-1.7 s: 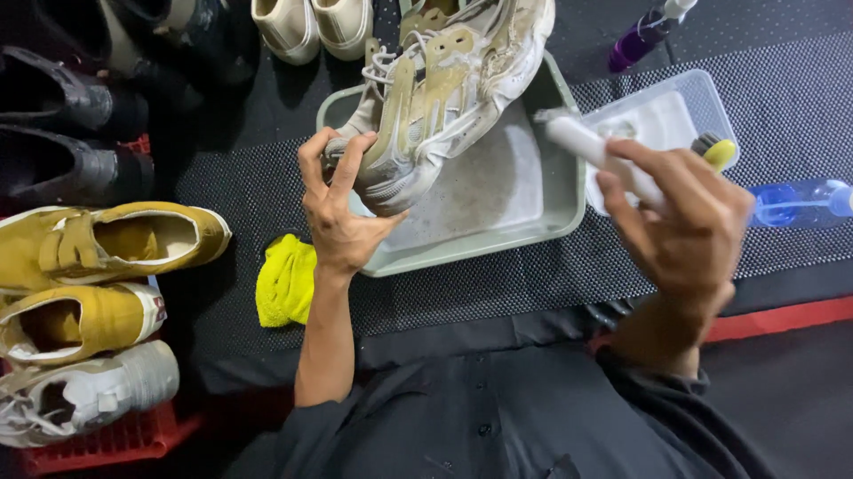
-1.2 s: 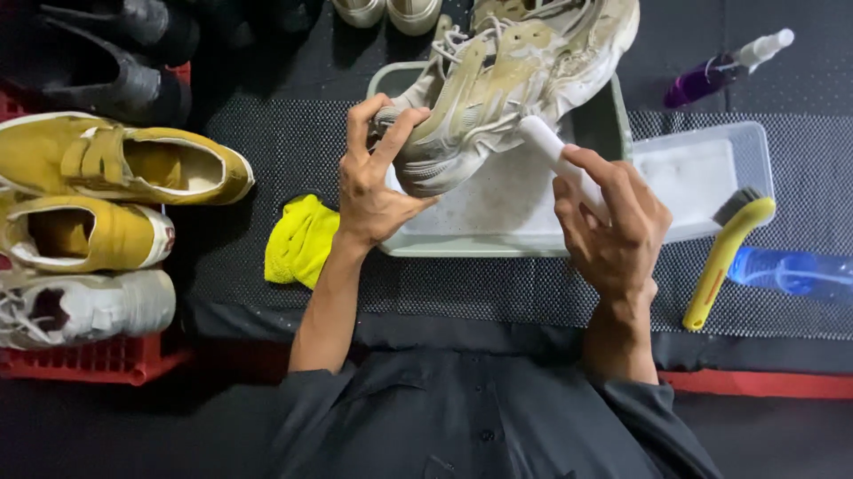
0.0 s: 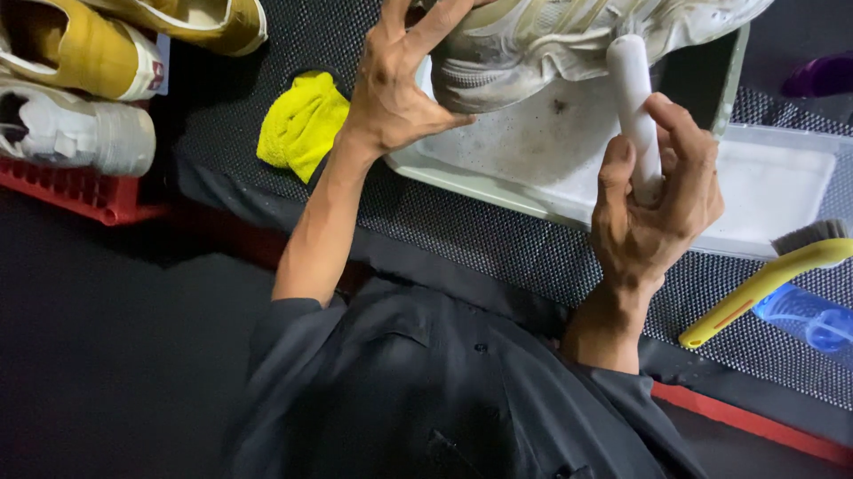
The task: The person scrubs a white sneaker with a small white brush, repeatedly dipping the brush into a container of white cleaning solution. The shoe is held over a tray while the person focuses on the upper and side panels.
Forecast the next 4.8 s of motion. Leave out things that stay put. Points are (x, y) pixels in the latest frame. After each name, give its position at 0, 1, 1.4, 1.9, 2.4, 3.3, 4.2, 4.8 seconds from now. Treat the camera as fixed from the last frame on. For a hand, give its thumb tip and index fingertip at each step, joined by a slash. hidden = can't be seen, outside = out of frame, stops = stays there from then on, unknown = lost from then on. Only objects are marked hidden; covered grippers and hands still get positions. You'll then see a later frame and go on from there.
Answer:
dirty white and beige sneaker: (573, 29) (591, 4) outside outside outside outside outside outside
small white brush: (636, 113) (584, 114) (589, 108) (636, 105) (565, 110) (499, 134) (591, 112) (599, 129)
left hand: (500, 107)/outside (514, 81)/outside (514, 90)/outside (502, 92)/outside (502, 96)/outside (507, 110)/outside (495, 95)/outside (499, 96)/outside
right hand: (627, 138)/(656, 108) (583, 142)/(593, 118) (580, 146)/(604, 112) (628, 148)/(636, 122) (575, 136)/(585, 110) (517, 158)/(510, 135) (593, 141)/(596, 102) (603, 160)/(607, 126)

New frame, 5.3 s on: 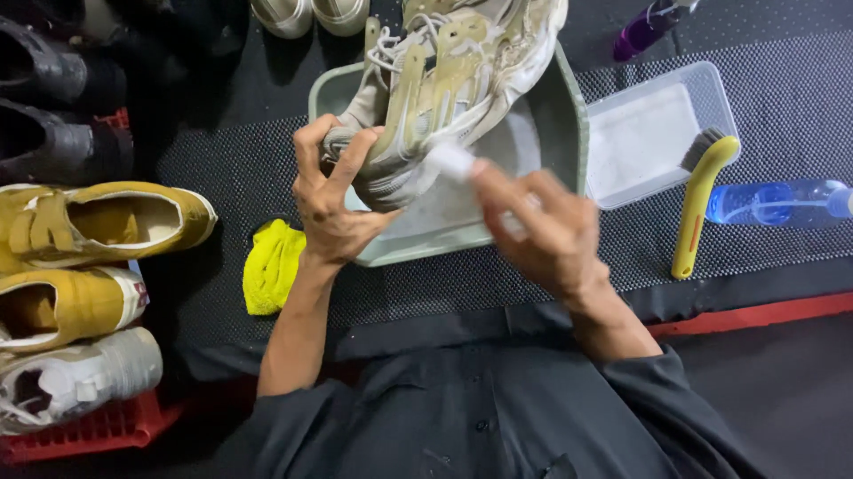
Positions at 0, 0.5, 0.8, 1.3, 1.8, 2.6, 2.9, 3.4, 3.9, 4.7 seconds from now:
dirty white and beige sneaker: (446, 87) (444, 84) (431, 84) (431, 83) (429, 81) (426, 81) (425, 79) (431, 75) (431, 79) (425, 81)
small white brush: (475, 178) (451, 191) (428, 215) (516, 116) (500, 130) (524, 102) (515, 104) (474, 141) (510, 117) (509, 105)
left hand: (405, 176)/(376, 127) (405, 185)/(365, 125) (392, 192)/(350, 119) (398, 189)/(352, 113) stops
right hand: (490, 198)/(471, 180) (477, 209)/(469, 190) (450, 223)/(431, 211) (514, 145)/(515, 130) (499, 153)/(503, 122) (528, 120)/(529, 85) (526, 131)/(526, 105) (481, 167)/(481, 148) (523, 138)/(521, 118) (514, 132)/(517, 101)

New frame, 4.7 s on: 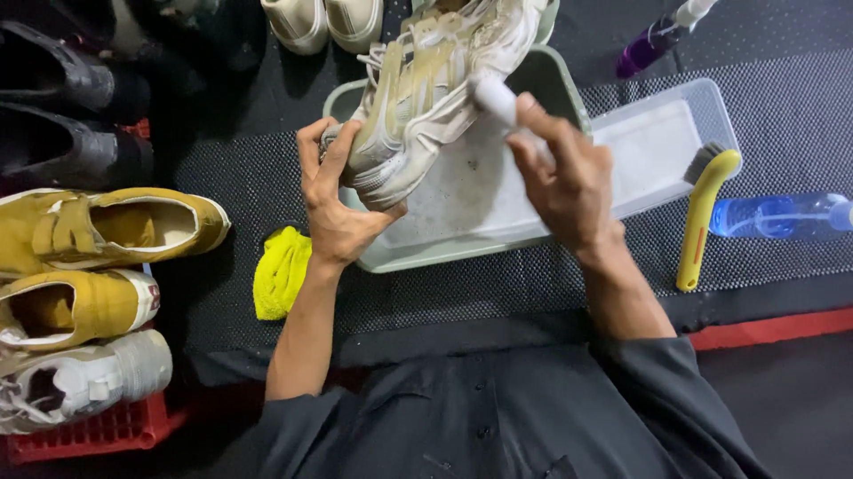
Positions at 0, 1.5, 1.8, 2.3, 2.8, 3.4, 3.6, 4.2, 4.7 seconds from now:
dirty white and beige sneaker: (433, 93) (442, 86) (446, 88) (445, 87) (451, 91) (448, 90) (449, 90) (450, 94) (454, 97)
small white brush: (513, 117) (544, 80) (571, 53) (462, 168) (454, 174) (439, 154) (430, 166) (450, 162) (421, 210)
left hand: (401, 196)/(358, 122) (404, 194)/(365, 125) (405, 199)/(363, 123) (400, 192)/(365, 120) (407, 200)/(370, 125) (406, 201)/(371, 126) (401, 194)/(371, 128) (408, 198)/(373, 127) (405, 190)/(380, 129)
right hand: (518, 143)/(521, 114) (541, 99)/(551, 85) (567, 76)/(573, 46) (470, 190)/(461, 167) (469, 187)/(461, 168) (462, 169)/(440, 151) (462, 177)/(431, 171) (470, 187)/(452, 167) (437, 227)/(412, 203)

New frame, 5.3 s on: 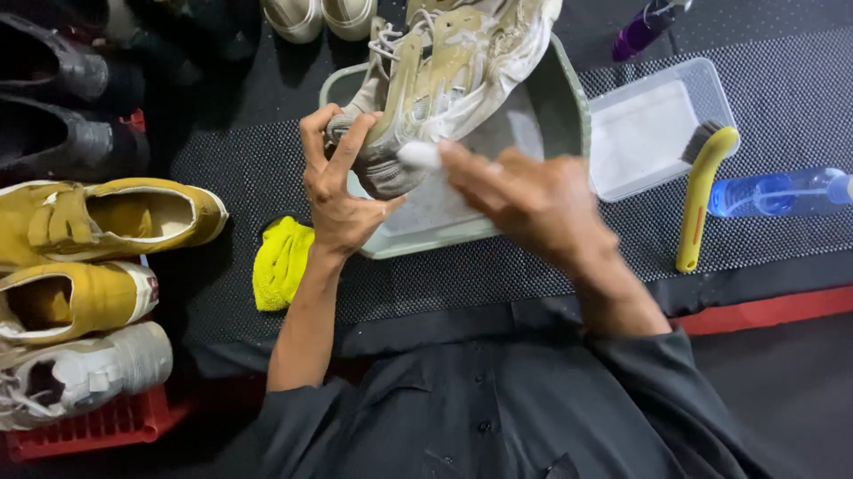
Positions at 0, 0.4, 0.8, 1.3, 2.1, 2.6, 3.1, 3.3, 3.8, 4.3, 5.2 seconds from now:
small white brush: (445, 161) (400, 172) (390, 180) (435, 156) (510, 109) (490, 134) (498, 137) (412, 216) (465, 173) (620, 152) (488, 151)
left hand: (406, 181)/(374, 117) (407, 184)/(369, 118) (399, 180)/(372, 118) (402, 185)/(372, 116) (402, 191)/(366, 115) (405, 192)/(364, 114) (401, 195)/(362, 112) (407, 190)/(363, 117) (404, 194)/(369, 121) (408, 188)/(374, 129) (409, 199)/(365, 127)
right hand: (477, 172)/(446, 153) (419, 178)/(399, 170) (406, 184)/(387, 176) (451, 169)/(435, 152) (508, 128)/(517, 109) (484, 149)/(486, 120) (495, 153)/(498, 122) (428, 222)/(410, 204) (475, 186)/(470, 165) (611, 164)/(628, 140) (501, 173)/(489, 156)

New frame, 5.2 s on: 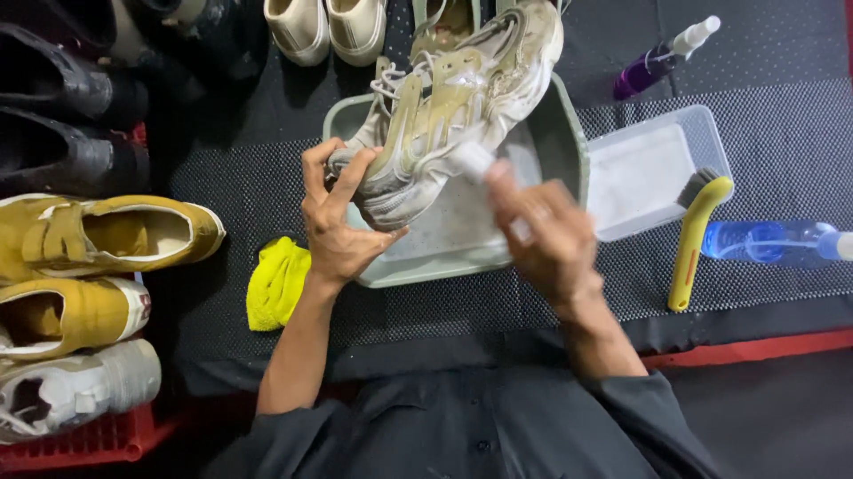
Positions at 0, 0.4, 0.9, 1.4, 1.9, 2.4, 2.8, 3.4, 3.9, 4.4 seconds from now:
small white brush: (493, 181) (474, 193) (418, 247) (430, 231) (483, 176) (504, 161) (501, 179) (478, 178) (429, 205) (419, 208)
left hand: (412, 223)/(372, 153) (408, 222)/(369, 151) (411, 215)/(366, 149) (413, 214)/(367, 146) (409, 220)/(370, 147) (407, 218)/(373, 149) (408, 214)/(371, 145) (407, 217)/(372, 146) (405, 214)/(376, 153) (411, 206)/(374, 150)
right hand: (505, 203)/(495, 187) (488, 206)/(475, 191) (448, 252)/(421, 242) (457, 233)/(434, 225) (492, 196)/(489, 175) (512, 186)/(511, 164) (509, 199)/(504, 204) (491, 198)/(486, 175) (460, 220)/(432, 213) (441, 222)/(421, 202)

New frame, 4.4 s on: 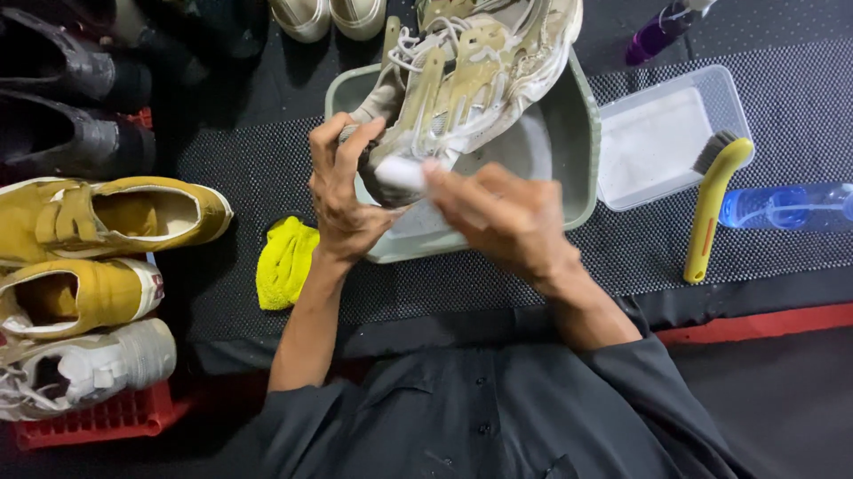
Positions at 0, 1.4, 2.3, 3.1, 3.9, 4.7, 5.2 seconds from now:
small white brush: (424, 181) (484, 175) (451, 183) (438, 184) (435, 185) (403, 221) (410, 229)
right hand: (447, 195)/(425, 174) (496, 192)/(489, 178) (474, 183)/(458, 176) (458, 200)/(441, 185) (454, 189)/(437, 175) (420, 227)/(404, 215) (430, 232)/(412, 217)

